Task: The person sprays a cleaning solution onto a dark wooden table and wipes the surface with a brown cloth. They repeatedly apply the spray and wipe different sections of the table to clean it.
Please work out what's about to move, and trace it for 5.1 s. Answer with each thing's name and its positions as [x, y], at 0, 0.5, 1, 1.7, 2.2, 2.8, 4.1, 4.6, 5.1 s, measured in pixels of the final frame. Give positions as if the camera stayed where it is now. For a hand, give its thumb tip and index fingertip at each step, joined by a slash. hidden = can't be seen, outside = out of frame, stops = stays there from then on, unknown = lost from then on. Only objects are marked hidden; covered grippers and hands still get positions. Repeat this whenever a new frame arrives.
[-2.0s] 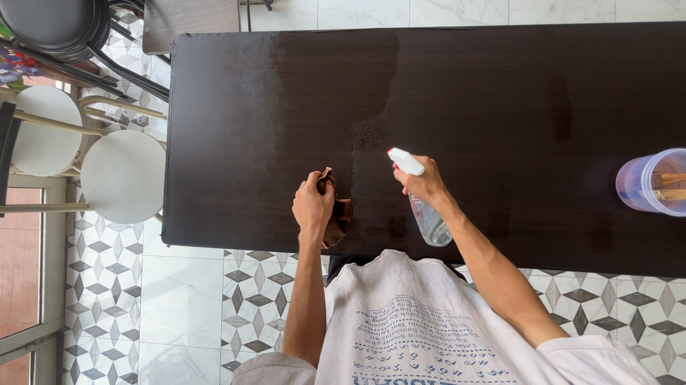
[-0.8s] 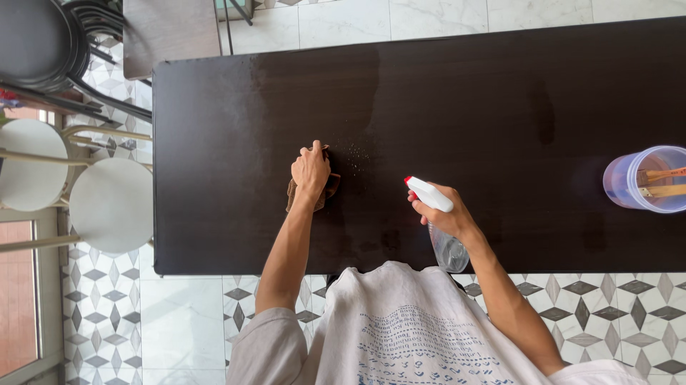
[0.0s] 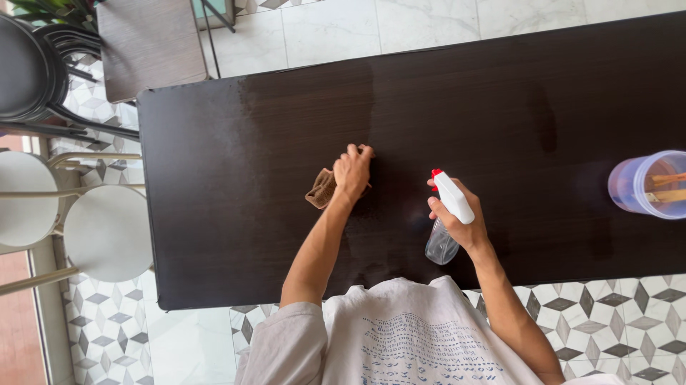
brown cloth: [330, 184] [325, 186] [330, 197] [342, 165] [337, 165] [347, 159] [340, 180] [354, 178] [341, 165]
left hand: [363, 157]/[364, 148] [352, 156]/[351, 146] [368, 180]/[370, 169] [360, 186]/[361, 140] [352, 180]/[345, 153] [350, 164]/[361, 137] [350, 179]/[350, 159] [364, 175]/[364, 161] [351, 158]/[350, 146]
right hand: [432, 199]/[430, 183] [420, 211]/[434, 182] [426, 211]/[440, 178] [427, 214]/[439, 185] [426, 215]/[436, 187] [427, 213]/[437, 185] [430, 214]/[440, 187] stops

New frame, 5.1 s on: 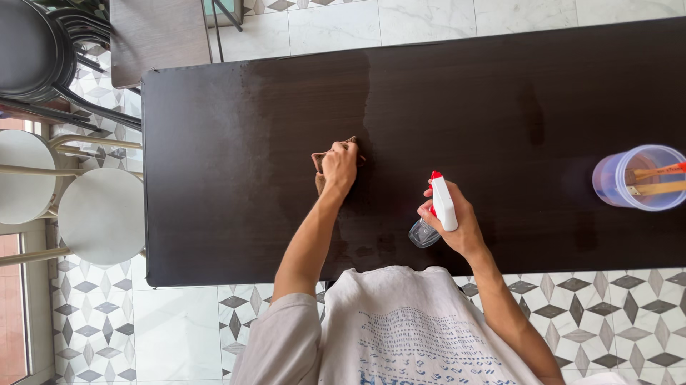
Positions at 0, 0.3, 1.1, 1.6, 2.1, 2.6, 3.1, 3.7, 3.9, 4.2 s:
brown cloth: [336, 164] [340, 191] [340, 200] [322, 178] [320, 194] [330, 196] [308, 209] [292, 229] stops
clear spray bottle with white and red trigger head: [435, 214] [433, 215] [429, 224] [422, 230] [420, 234] [416, 241] [405, 260] [403, 270] [403, 271] [409, 275]
left hand: [346, 157]/[345, 146] [352, 187]/[352, 173] [351, 198]/[353, 182] [336, 172]/[335, 158] [334, 191]/[335, 177] [345, 192]/[350, 179] [315, 213]/[306, 188] [295, 229]/[284, 206] [292, 228]/[281, 205] [292, 223]/[282, 201]
right hand: [420, 211]/[429, 183] [418, 213]/[428, 183] [414, 222]/[423, 192] [408, 226]/[419, 198] [404, 231]/[415, 200] [397, 239]/[401, 209] [385, 247]/[385, 235] [380, 248]/[380, 247] [381, 247]/[382, 246] [386, 256]/[384, 252]

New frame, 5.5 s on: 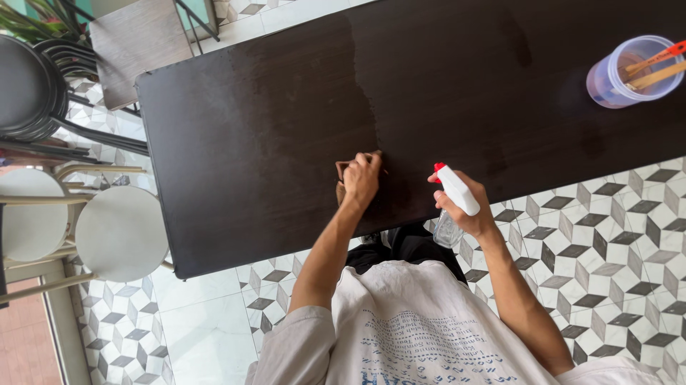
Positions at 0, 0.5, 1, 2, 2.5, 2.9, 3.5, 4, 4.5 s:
brown cloth: [357, 174] [342, 185] [365, 199] [355, 192] [368, 210] [365, 193] [353, 200] [371, 211] [380, 196]
clear spray bottle with white and red trigger head: [452, 207] [449, 188] [444, 179] [444, 180] [436, 180] [442, 182] [447, 188] [446, 192] [445, 195]
left hand: [370, 170]/[371, 155] [356, 186]/[355, 167] [376, 199]/[381, 183] [367, 190]/[370, 175] [379, 211]/[384, 197] [377, 193]/[379, 174] [364, 200]/[369, 179] [379, 214]/[387, 198] [390, 195]/[396, 177]
right hand: [439, 195]/[432, 178] [434, 180]/[445, 157] [430, 182]/[448, 149] [429, 182]/[444, 151] [423, 180]/[428, 163] [429, 184]/[433, 171] [434, 189]/[441, 177] [435, 188]/[445, 181] [435, 191]/[447, 174]

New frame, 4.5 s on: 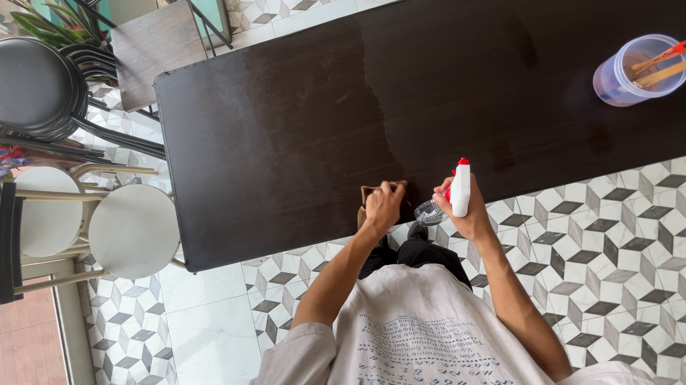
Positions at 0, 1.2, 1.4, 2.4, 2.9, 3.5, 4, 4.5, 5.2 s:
brown cloth: [382, 202] [351, 195] [363, 185] [371, 180] [333, 144] [343, 147] [347, 119] [322, 103] [320, 97]
clear spray bottle with white and red trigger head: [445, 201] [444, 203] [443, 202] [443, 163] [442, 150] [444, 140] stops
left hand: [391, 201]/[397, 184] [363, 192]/[369, 175] [376, 183]/[380, 167] [387, 189]/[386, 165] [347, 142]/[343, 120] [356, 147]/[353, 127] [361, 119]/[358, 97] [334, 99]/[329, 80] [329, 91]/[328, 73]
right hand: [435, 196]/[446, 180] [434, 197]/[452, 181] [432, 196]/[450, 180] [430, 160]/[446, 143] [428, 147]/[445, 129] [432, 139]/[447, 121] stops

